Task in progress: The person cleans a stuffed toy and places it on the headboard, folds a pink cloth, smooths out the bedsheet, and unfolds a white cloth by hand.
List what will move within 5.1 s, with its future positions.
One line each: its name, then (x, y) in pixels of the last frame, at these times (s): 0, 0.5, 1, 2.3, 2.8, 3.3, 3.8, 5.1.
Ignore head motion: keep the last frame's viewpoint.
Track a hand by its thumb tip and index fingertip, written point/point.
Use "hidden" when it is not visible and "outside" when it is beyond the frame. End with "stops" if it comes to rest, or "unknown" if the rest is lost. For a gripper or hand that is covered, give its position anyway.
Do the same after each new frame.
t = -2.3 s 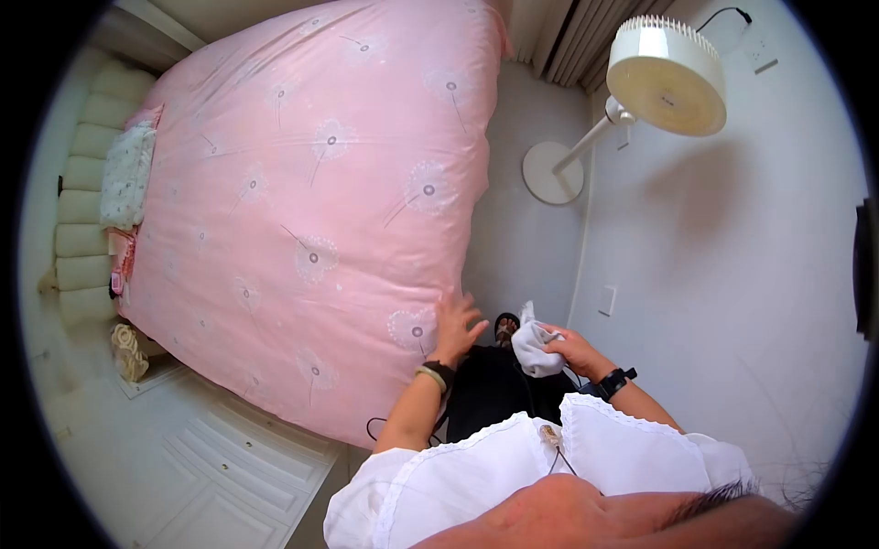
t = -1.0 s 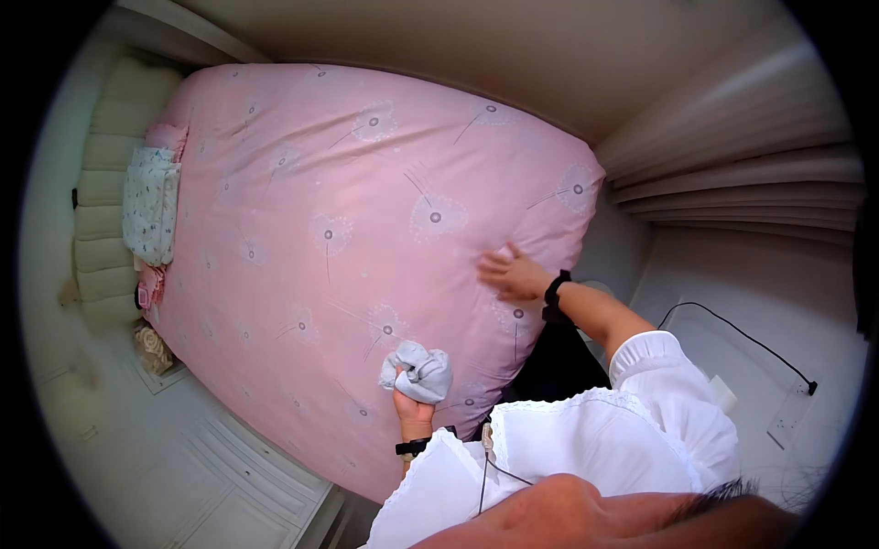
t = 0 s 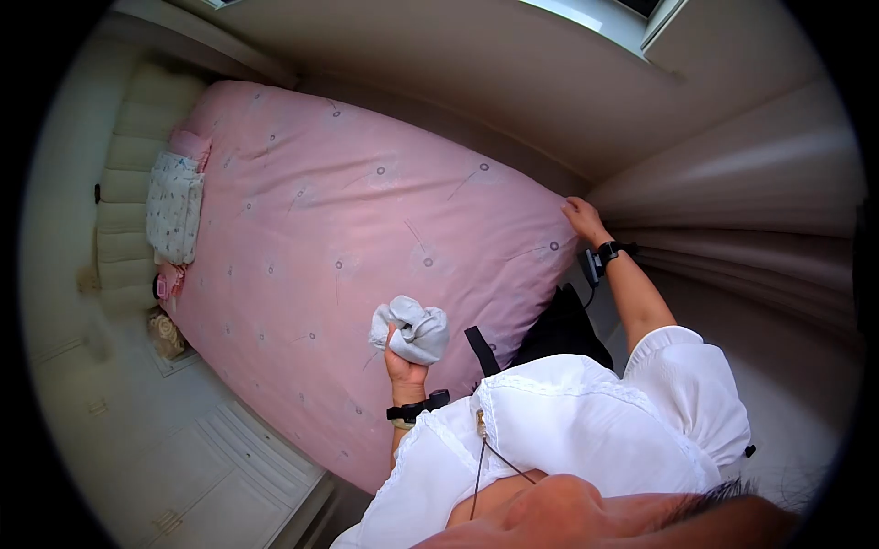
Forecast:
white cloth: (411, 329) (421, 294) (442, 291) (499, 168) (454, 159) (350, 146) (407, 269) (390, 267)
left hand: (389, 325)/(405, 310) (399, 285)/(418, 272) (419, 281)/(435, 268) (529, 181)/(519, 170) (353, 270)/(348, 301) (347, 192)/(362, 172) (393, 281)/(394, 268) (372, 274)/(383, 272)
right hand: (563, 207)/(568, 200) (590, 214)/(593, 211) (533, 228)/(530, 221) (505, 158)/(488, 168) (454, 141)/(449, 176) (349, 139)/(349, 155) (381, 199)/(354, 203) (301, 169)/(281, 172)

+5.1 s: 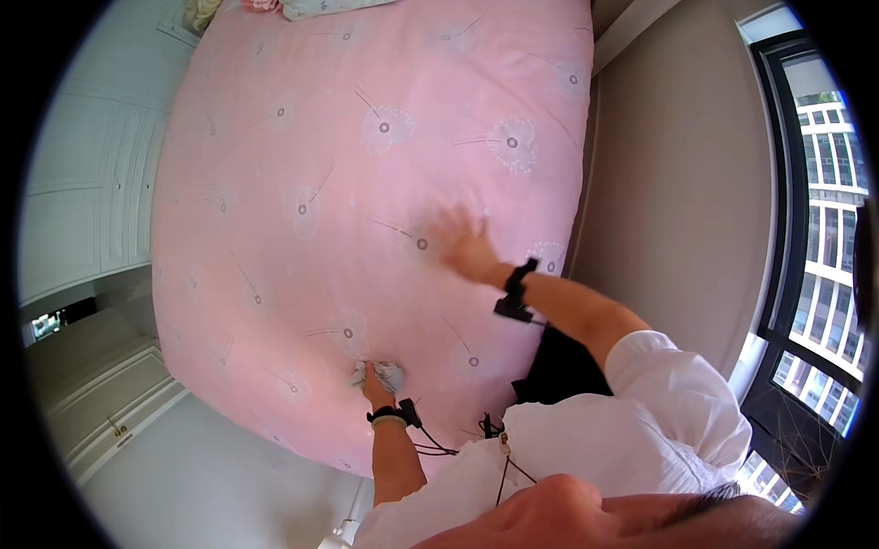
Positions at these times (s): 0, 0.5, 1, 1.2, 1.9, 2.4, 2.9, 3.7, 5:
white cloth: (380, 375) (415, 322) (407, 197) (410, 206) (434, 132) (447, 62) (467, 43) (466, 55) (420, 306)
left hand: (367, 362)/(372, 360) (397, 309)/(406, 305) (387, 190)/(397, 181) (391, 199)/(399, 189) (414, 124)/(426, 119) (432, 55)/(439, 55) (459, 38)/(464, 38) (461, 50)/(466, 51) (399, 302)/(410, 287)
right hand: (445, 257)/(434, 224) (568, 92)/(578, 82) (490, 90)/(483, 69) (604, 88)/(622, 89) (577, 27)/(586, 18) outside outside outside (565, 204)/(568, 196)

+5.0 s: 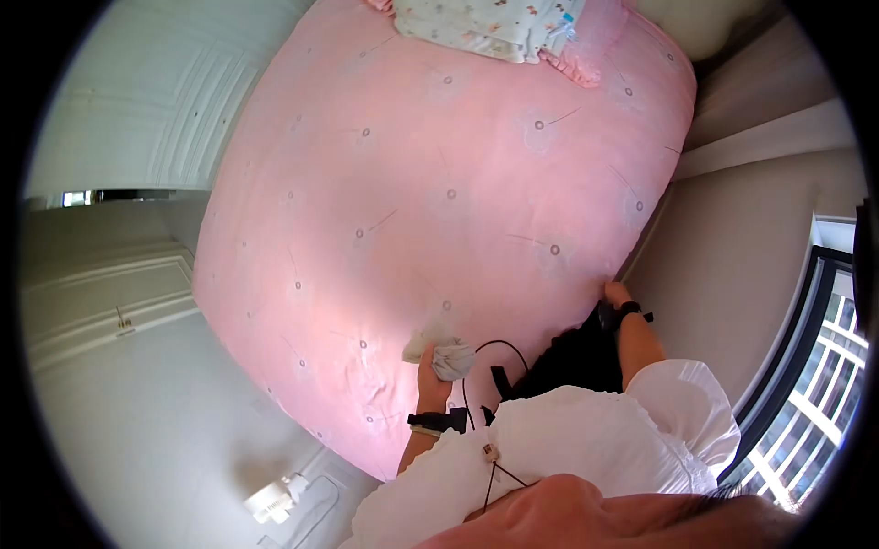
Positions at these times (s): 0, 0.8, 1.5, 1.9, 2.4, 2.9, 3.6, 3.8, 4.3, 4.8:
white cloth: (442, 354) (412, 406) (381, 470) (406, 433) (398, 447) (355, 459) (314, 493) (311, 495) (244, 508) (236, 520)
left hand: (427, 345)/(439, 336) (403, 403)/(413, 391) (371, 469)/(384, 462) (375, 483)/(383, 474) (365, 492)/(369, 488) (342, 510)/(347, 507) (309, 500)/(314, 497) (308, 512)/(311, 507) (307, 525)/(307, 515) outside
right hand: (600, 293)/(607, 285) (563, 310)/(564, 298) (388, 479)/(373, 453) (415, 441)/(410, 430) (408, 459)/(404, 447) (363, 470)/(359, 457) (319, 504)/(317, 489) (316, 505)/(313, 491) (250, 522)/(244, 501) (228, 523)/(231, 516)

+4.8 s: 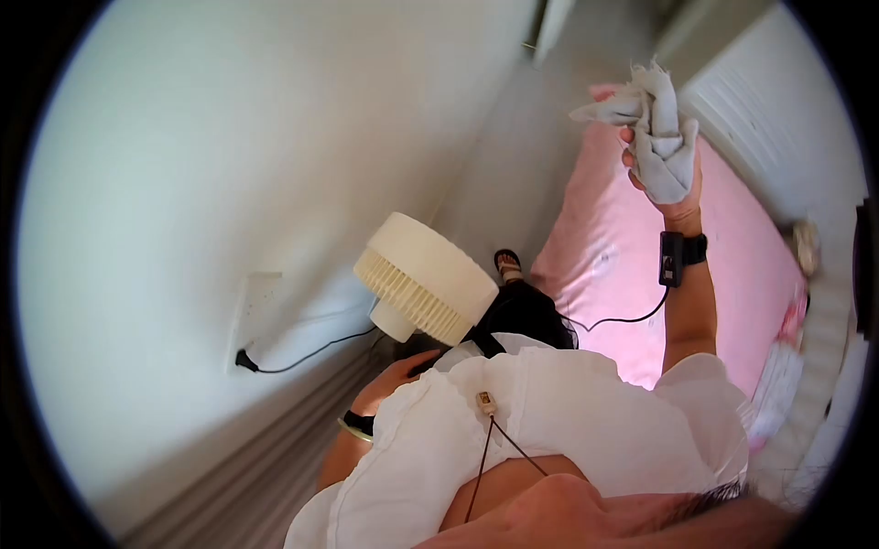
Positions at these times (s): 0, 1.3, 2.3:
white cloth: (654, 130) (560, 105) (671, 39)
left hand: (431, 374)/(445, 354) (557, 140)/(526, 135) (660, 13)/(652, 9)
right hand: (694, 124)/(635, 110) (567, 84)/(564, 101) (690, 50)/(684, 52)

